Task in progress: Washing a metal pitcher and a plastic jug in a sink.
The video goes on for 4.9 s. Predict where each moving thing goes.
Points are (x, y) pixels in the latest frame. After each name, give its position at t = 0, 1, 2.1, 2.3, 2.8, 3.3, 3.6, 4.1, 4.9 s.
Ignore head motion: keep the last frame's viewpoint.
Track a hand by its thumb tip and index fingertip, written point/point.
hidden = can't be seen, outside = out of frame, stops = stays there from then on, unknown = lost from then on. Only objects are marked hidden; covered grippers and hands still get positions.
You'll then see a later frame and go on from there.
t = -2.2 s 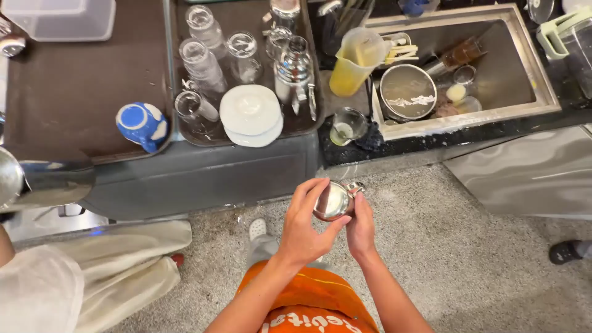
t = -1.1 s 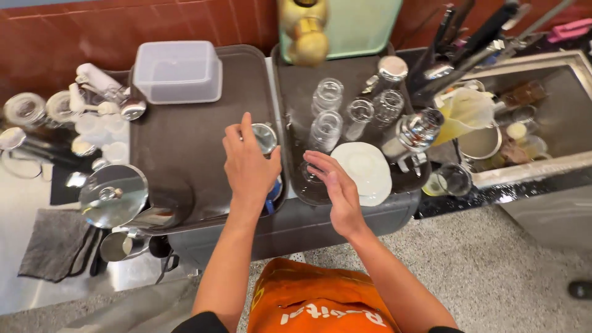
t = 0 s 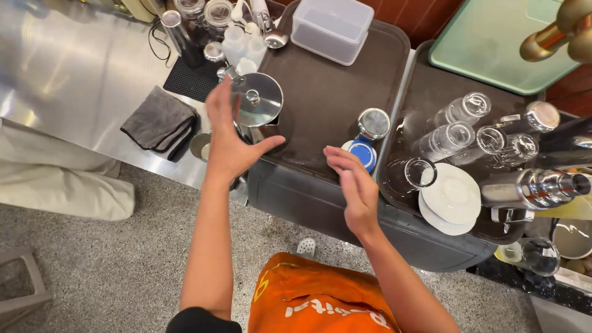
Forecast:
steel pitcher with hinged lid: (258, 113) (316, 190) outside outside outside outside outside (543, 215) outside
left hand: (280, 132)/(215, 73) (285, 209)/(279, 162) outside outside outside outside outside outside outside
right hand: (344, 174)/(331, 160) (291, 211)/(348, 166) outside outside outside outside outside outside outside

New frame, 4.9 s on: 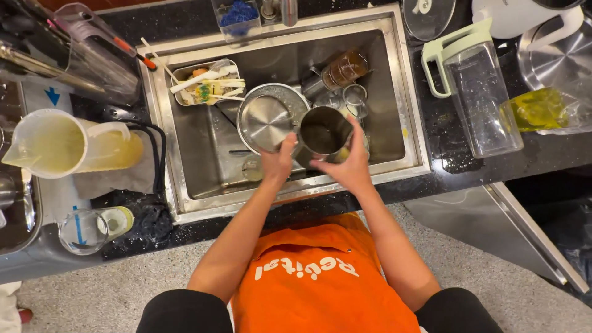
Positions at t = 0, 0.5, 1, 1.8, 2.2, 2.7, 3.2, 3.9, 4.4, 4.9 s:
steel pitcher with hinged lid: (324, 136) (306, 147) (292, 156) (361, 161) (365, 163) (352, 168) (278, 175) (229, 197) (321, 188) (371, 199)
dark scrubbing cloth: (153, 217) (153, 217) (153, 217) (153, 217) (153, 217) (153, 217) (153, 217) (155, 218) (281, 170) (304, 193)
left hand: (292, 136)/(288, 133) (317, 113)/(287, 119) (335, 107)/(316, 95) (411, 113)/(377, 106) (391, 121)/(361, 121) (299, 184)/(279, 159) (213, 217)/(204, 203) (119, 237)/(102, 230) (266, 186)/(262, 173) (301, 200)/(302, 189)
right hand: (311, 168)/(347, 116) (310, 147)/(319, 138) (319, 136)/(300, 144) (392, 142)/(368, 135) (364, 165)/(376, 150) (328, 205)/(381, 147) (279, 205)/(296, 148) (238, 214)/(226, 171) (318, 207)/(339, 167) (371, 221)/(385, 174)

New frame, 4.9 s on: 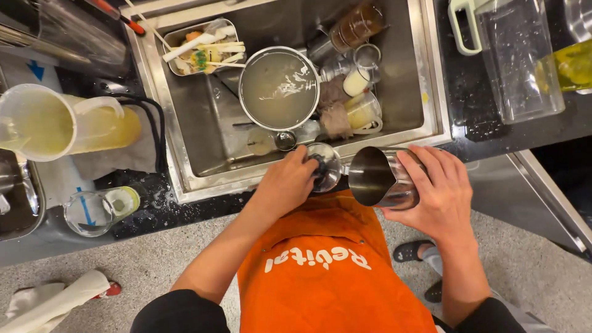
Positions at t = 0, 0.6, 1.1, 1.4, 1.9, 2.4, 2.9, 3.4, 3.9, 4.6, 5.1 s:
steel pitcher with hinged lid: (387, 178) (425, 183) (429, 183) (427, 179) (415, 168) (358, 162) (358, 153) (347, 157) (325, 157) (308, 164) (313, 168)
dark scrubbing cloth: (313, 168) (341, 173) (349, 177) (333, 142) (351, 163) (334, 178) (331, 159) (317, 180) (309, 196) (286, 170) (265, 147)
left hand: (311, 179)/(312, 167) (337, 179)/(340, 174) (350, 181)/(352, 172) (340, 155)/(338, 145) (345, 168)/(353, 146) (344, 211)/(344, 166) (291, 200)/(328, 147) (309, 210)/(319, 155) (302, 168)/(294, 176) (258, 131)/(274, 136) (223, 183)/(260, 128)
right hand: (385, 200)/(403, 152) (403, 213)/(411, 154) (405, 212)/(420, 153) (407, 209)/(427, 152) (404, 196)/(443, 143) (349, 195)/(371, 126) (348, 188)/(370, 120) (340, 194)/(357, 125) (316, 196)/(337, 127) (308, 189)/(336, 119) (370, 169)/(320, 145)

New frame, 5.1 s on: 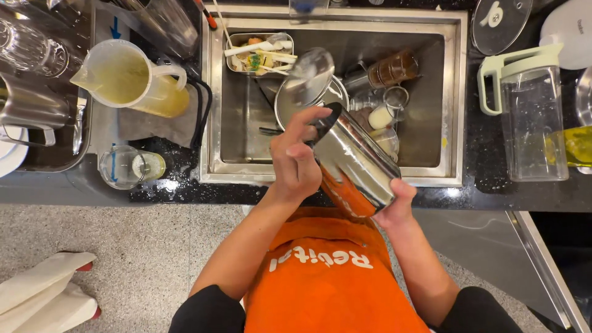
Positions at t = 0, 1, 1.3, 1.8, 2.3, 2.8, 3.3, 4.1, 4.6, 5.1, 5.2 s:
steel pitcher with hinged lid: (353, 162) (357, 168) (370, 179) (372, 196) (348, 189) (346, 185) (336, 184) (414, 272) outside outside outside
dark scrubbing cloth: (312, 137) (348, 162) (358, 169) hidden hidden hidden hidden (437, 282) outside outside outside
left hand: (292, 142)/(322, 112) (354, 118)/(331, 80) (365, 193)/(366, 126) (349, 218)/(354, 212) (355, 214)/(363, 205) (367, 188)/(373, 174) (358, 198)/(367, 187) (432, 315)/(466, 301) outside outside outside
right hand: (402, 177)/(354, 151) (345, 210)/(393, 168) (413, 199)/(391, 152) (420, 177)/(371, 148) (396, 175)/(356, 149) (397, 174)/(359, 146) (388, 180)/(356, 146) (458, 324)/(449, 267) outside outside outside

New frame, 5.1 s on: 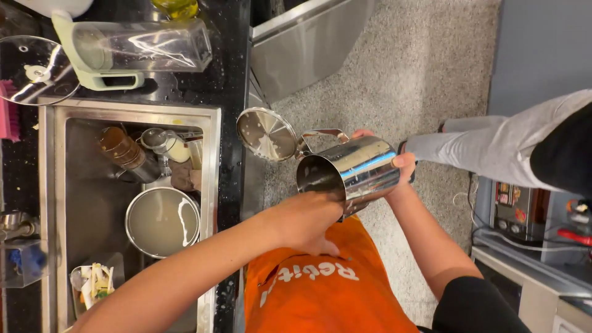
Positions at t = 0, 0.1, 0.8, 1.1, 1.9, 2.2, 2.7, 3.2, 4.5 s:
steel pitcher with hinged lid: (350, 176) (348, 173) (344, 183) (348, 179) (368, 190) (371, 193) (333, 191) (299, 214) (305, 186)
dark scrubbing cloth: (335, 196) (329, 195) (325, 195) (336, 192) (348, 211) (353, 218) hidden hidden hidden
left hand: (340, 257)/(353, 208) (318, 239)/(333, 208) (314, 209)/(332, 206) (307, 210)/(322, 205) (338, 229)/(335, 222) (367, 245)/(374, 213) (341, 189)/(358, 174) (253, 285)/(277, 248) (324, 201)/(330, 175)
right hand: (399, 156)/(355, 133) (395, 156)/(351, 136) (399, 175)/(358, 156) (395, 178)/(368, 157) (407, 182)/(380, 167) (410, 185)/(383, 162) (373, 191)/(351, 162) (342, 217)/(322, 177) (340, 166)/(312, 154)

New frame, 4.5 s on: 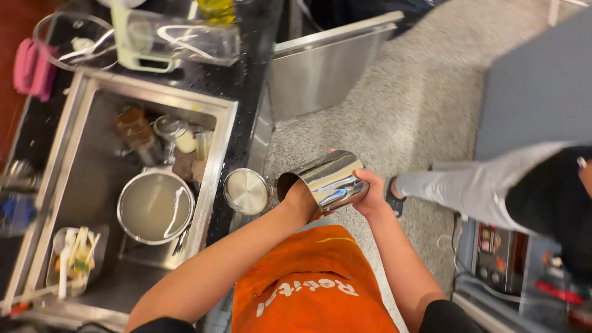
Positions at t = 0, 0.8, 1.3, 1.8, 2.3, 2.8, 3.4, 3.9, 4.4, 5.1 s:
steel pitcher with hinged lid: (324, 184) (330, 170) (333, 166) (374, 174) (394, 184) (367, 188) (375, 172) (376, 157) (361, 154) (185, 196)
dark scrubbing cloth: hidden hidden hidden (357, 195) (372, 195) (369, 192) (366, 189) (377, 187) (280, 175) outside
left hand: (339, 202)/(350, 177) (353, 178)/(368, 165) (342, 189)/(352, 172) (365, 205)/(391, 184) (364, 211)/(391, 192) (336, 234)/(339, 213) (347, 199)/(363, 196) (374, 200)/(386, 184) (272, 185)/(269, 150) outside
right hand: (361, 170)/(334, 156) (364, 150)/(333, 142) (375, 154)/(348, 135) (417, 172)/(392, 143) (441, 189)/(416, 160) (415, 192)/(394, 162) (426, 174)/(394, 145) (424, 162)/(390, 132) (401, 131)/(357, 112) (193, 170)/(178, 177)

